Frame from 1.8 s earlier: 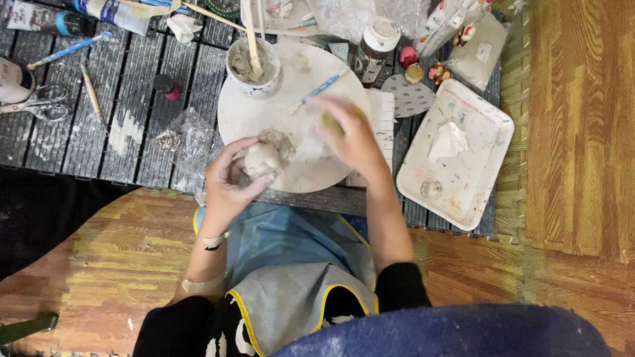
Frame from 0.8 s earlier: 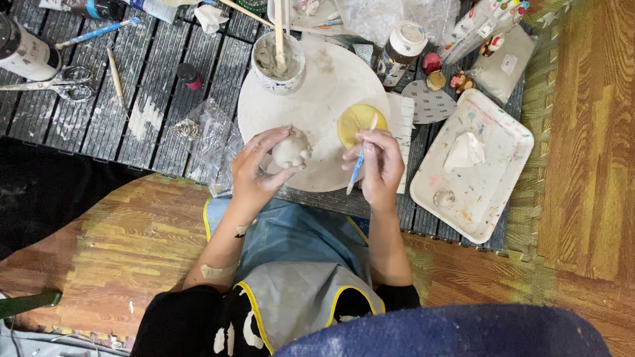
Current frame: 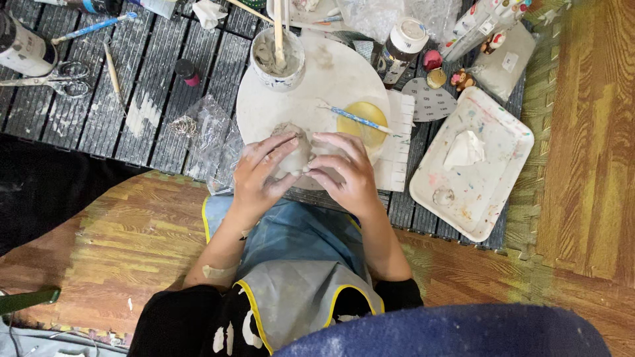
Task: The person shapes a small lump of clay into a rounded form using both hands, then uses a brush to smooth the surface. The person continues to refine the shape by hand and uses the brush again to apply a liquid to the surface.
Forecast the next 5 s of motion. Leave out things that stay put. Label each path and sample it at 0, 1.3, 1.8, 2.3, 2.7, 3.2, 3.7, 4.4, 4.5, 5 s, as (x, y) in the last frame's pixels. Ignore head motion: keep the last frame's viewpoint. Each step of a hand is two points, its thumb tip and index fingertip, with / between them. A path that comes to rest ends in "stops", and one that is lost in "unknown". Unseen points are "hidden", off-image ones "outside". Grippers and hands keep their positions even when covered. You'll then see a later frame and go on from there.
rounded gray clay figure: (293, 157) (302, 164) (308, 165) (309, 166) (306, 165) (307, 166) (308, 166) (304, 164) stops
left hand: (299, 171)/(295, 142) (302, 177)/(306, 147) (313, 174)/(304, 151) (313, 176)/(306, 156) (311, 174)/(300, 155) (313, 171)/(302, 164) (312, 172)/(304, 166) (308, 173)/(300, 164) (309, 175)/(295, 160) (304, 171)/(295, 158)
right hand: (309, 173)/(314, 162) (316, 178)/(319, 172) (314, 178)/(323, 144) (323, 175)/(323, 146) (324, 177)/(336, 164) (317, 178)/(329, 169) (319, 177)/(330, 169) (322, 176)/(327, 166) (327, 175)/(325, 164) (329, 174)/(328, 162)

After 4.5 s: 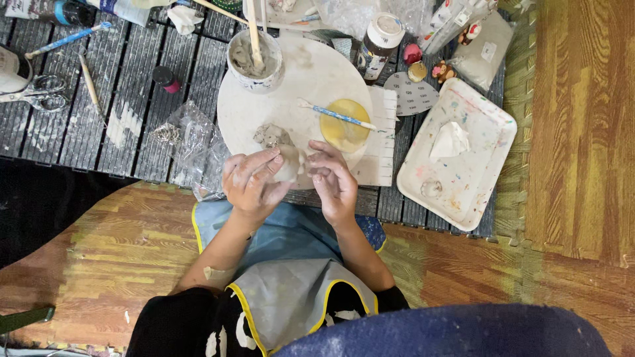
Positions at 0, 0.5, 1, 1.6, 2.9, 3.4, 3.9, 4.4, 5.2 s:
rounded gray clay figure: (286, 163) (287, 164) (288, 164) (287, 160) (298, 163) stops
left hand: (295, 175)/(279, 162) (291, 172)/(279, 159) (299, 176)/(283, 149) (299, 172)/(279, 140) (306, 179)/(301, 144) (305, 175)/(301, 143) (299, 171)/(288, 155) (297, 170)/(293, 156) (307, 177)/(294, 148)
right hand: (314, 175)/(311, 163) (315, 174)/(313, 162) (307, 169)/(310, 159) (312, 171)/(314, 156) (309, 182)/(311, 170) (310, 177)/(325, 162) (309, 179)/(321, 163) (324, 173)/(331, 159) (316, 171)/(322, 159)

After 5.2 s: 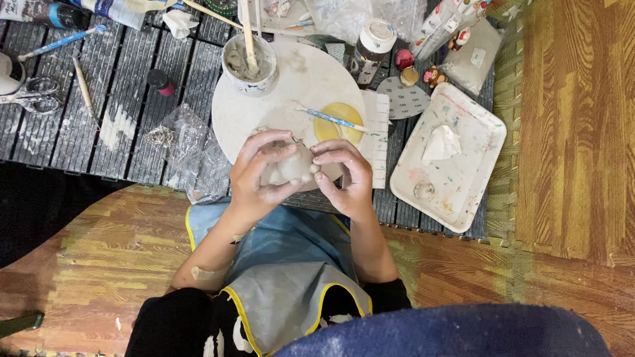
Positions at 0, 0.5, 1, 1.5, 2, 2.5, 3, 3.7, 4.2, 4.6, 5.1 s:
rounded gray clay figure: (296, 164) (301, 164) (301, 160) (298, 166) (293, 162) (245, 137) (244, 143) (263, 152) (273, 154) (280, 158) (277, 155)
left hand: (305, 179)/(292, 149) (302, 167)/(303, 169) (299, 170)/(298, 158) (306, 179)/(292, 153) (297, 176)/(284, 147) (253, 151)/(236, 119) (255, 152)/(234, 127) (273, 161)/(254, 145) (285, 168)/(265, 142) (292, 167)/(272, 146) (288, 161)/(270, 145)
right hand: (314, 172)/(320, 161) (319, 174)/(326, 160) (343, 156)/(335, 150) (318, 174)/(319, 164) (344, 164)/(341, 161) (271, 160)/(274, 132) (275, 160)/(283, 134) (283, 168)/(287, 157) (295, 161)/(297, 147) (307, 151)/(302, 151) (292, 173)/(297, 147)

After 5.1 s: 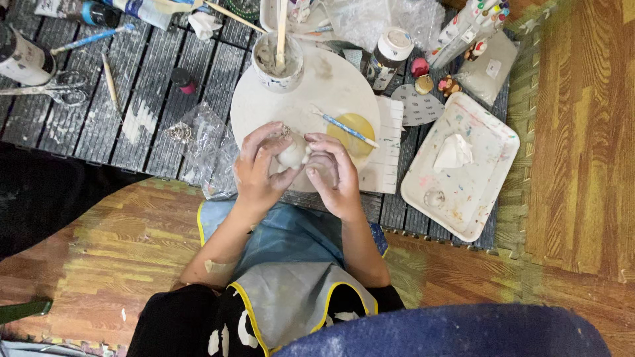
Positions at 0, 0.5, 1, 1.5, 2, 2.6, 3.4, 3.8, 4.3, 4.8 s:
rounded gray clay figure: (293, 151) (292, 159) (305, 153) (309, 152) (309, 151) (315, 144) (310, 146) stops
left hand: (303, 158)/(288, 141) (300, 175)/(289, 145) (312, 178)/(312, 137) (311, 172)/(311, 137) (310, 172)/(303, 130) (307, 168)/(309, 158) (311, 170)/(308, 151) (311, 172)/(302, 153) (309, 169)/(310, 161) (311, 171)/(306, 137)
right hand: (307, 170)/(313, 144) (302, 181)/(308, 166) (327, 154)/(308, 128) (330, 154)/(311, 124) (334, 153)/(310, 122) (332, 151)/(321, 121) (327, 152)/(315, 125) stops

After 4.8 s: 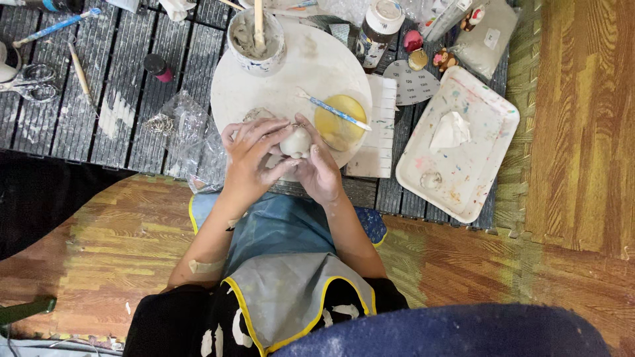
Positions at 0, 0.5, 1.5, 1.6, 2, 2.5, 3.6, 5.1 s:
rounded gray clay figure: (296, 142) (298, 138) (234, 164) (238, 171) (239, 181) (247, 147) (290, 149) (286, 143)
dark blue paintbrush: hidden hidden hidden hidden outside (375, 80) (376, 121) (362, 181)
left hand: (300, 164)/(291, 128) (291, 161)/(277, 142) (245, 177)/(222, 147) (247, 186)/(229, 154) (248, 194)/(229, 164) (260, 160)/(234, 127) (297, 162)/(287, 131) (292, 153)/(277, 136)
right hand: (317, 143)/(300, 116) (311, 148)/(307, 113) (314, 57)/(309, 44) (315, 27)/(316, 9) outside (432, 54)/(413, 49) (401, 94)/(393, 94) (421, 188)/(401, 175)

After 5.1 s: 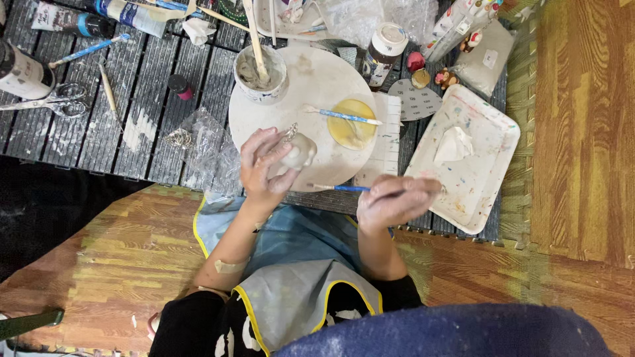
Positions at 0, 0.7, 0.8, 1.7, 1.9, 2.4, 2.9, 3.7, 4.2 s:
rounded gray clay figure: (297, 152) (300, 152) (301, 151) (306, 154) (308, 155) (308, 157) (305, 153) (308, 157) (309, 158)
dark blue paintbrush: (369, 188) (394, 174) (370, 183) (377, 175) (381, 174) (396, 167) (380, 164) (383, 172) (377, 163)
right hand: (426, 194)/(407, 182) (440, 175)/(435, 165) (398, 185)/(409, 177) (421, 180)/(408, 170) (426, 182)/(415, 168) (438, 173)/(426, 157) (421, 167)/(410, 157) (424, 173)/(422, 165) (420, 165)/(427, 146)

